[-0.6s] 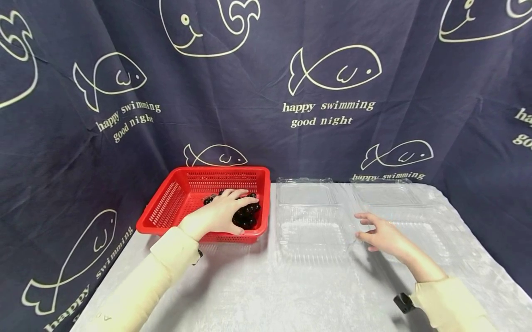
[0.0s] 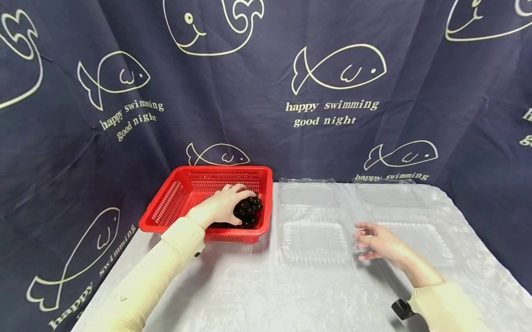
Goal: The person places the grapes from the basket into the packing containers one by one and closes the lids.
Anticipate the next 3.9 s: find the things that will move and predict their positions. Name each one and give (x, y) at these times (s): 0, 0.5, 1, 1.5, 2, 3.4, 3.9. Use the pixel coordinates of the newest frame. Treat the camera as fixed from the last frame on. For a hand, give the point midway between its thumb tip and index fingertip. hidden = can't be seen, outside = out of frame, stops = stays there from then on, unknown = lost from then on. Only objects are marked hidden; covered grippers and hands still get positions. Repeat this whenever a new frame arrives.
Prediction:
large bunch of glossy black grapes: (238, 204) (238, 204) (237, 203) (236, 202) (236, 201) (233, 196) (235, 188)

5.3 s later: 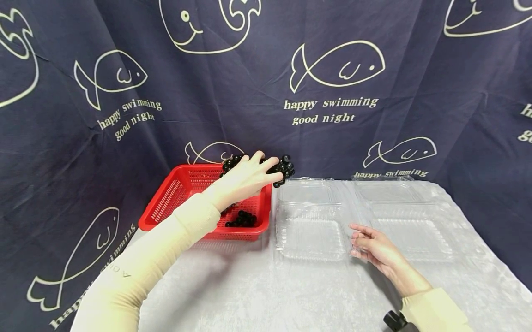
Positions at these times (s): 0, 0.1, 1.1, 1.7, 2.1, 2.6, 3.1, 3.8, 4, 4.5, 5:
large bunch of glossy black grapes: (259, 170) (263, 170) (292, 178) (306, 192) (312, 199) (315, 207) (314, 213) (312, 217) (312, 219) (312, 220) (313, 224)
left hand: (274, 179) (276, 178) (306, 188) (321, 203) (326, 210) (329, 221) (331, 228) (329, 237) (329, 238) (330, 243) (331, 250)

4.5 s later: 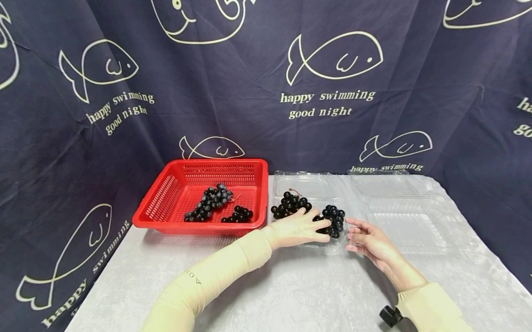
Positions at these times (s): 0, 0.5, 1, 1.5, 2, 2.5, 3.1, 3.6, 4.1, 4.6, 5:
left hand: (327, 239) (327, 245) (326, 243) (321, 234) (311, 226) (303, 232) (291, 243) (280, 248) (276, 252) (277, 249) (280, 245)

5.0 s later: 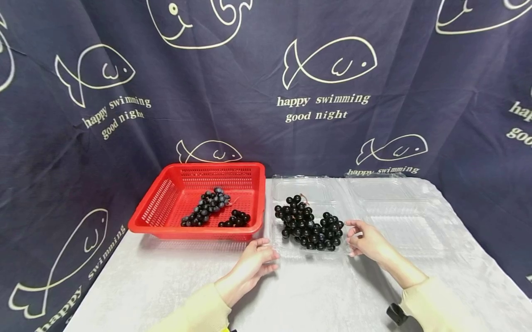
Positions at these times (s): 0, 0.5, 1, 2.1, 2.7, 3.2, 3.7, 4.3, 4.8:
right hand: (352, 233) (353, 234) (353, 232) (351, 216) (347, 195) (342, 181) (343, 178) (342, 181) (339, 186)

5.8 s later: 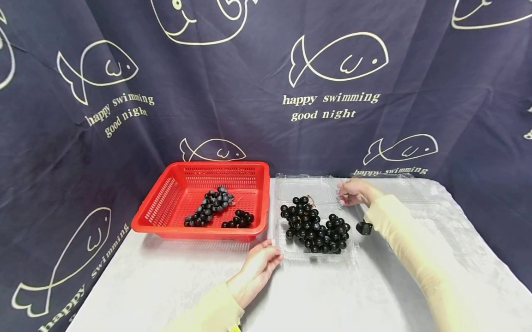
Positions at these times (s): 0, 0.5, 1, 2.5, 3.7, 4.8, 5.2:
right hand: (343, 192) (342, 193) (344, 188) (348, 168) (351, 152) (354, 158) (356, 161)

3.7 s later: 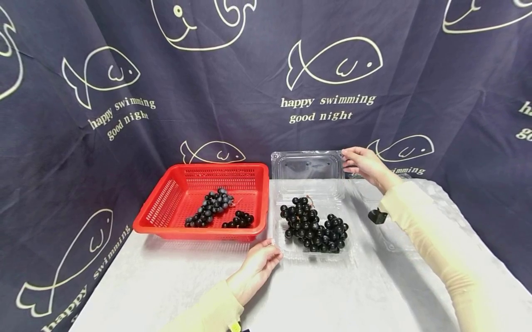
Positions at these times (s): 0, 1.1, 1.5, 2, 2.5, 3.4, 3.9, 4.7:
clear plastic clamshell container: (311, 211) (311, 213) (312, 214) (312, 216) (312, 218) (312, 221) (312, 224) (313, 226)
left hand: (283, 247) (282, 247) (283, 246) (282, 246) (281, 246) (281, 245) (278, 244) (274, 237)
right hand: (348, 153) (351, 158) (353, 161) (356, 166) (358, 174) (362, 190) (364, 200) (367, 217)

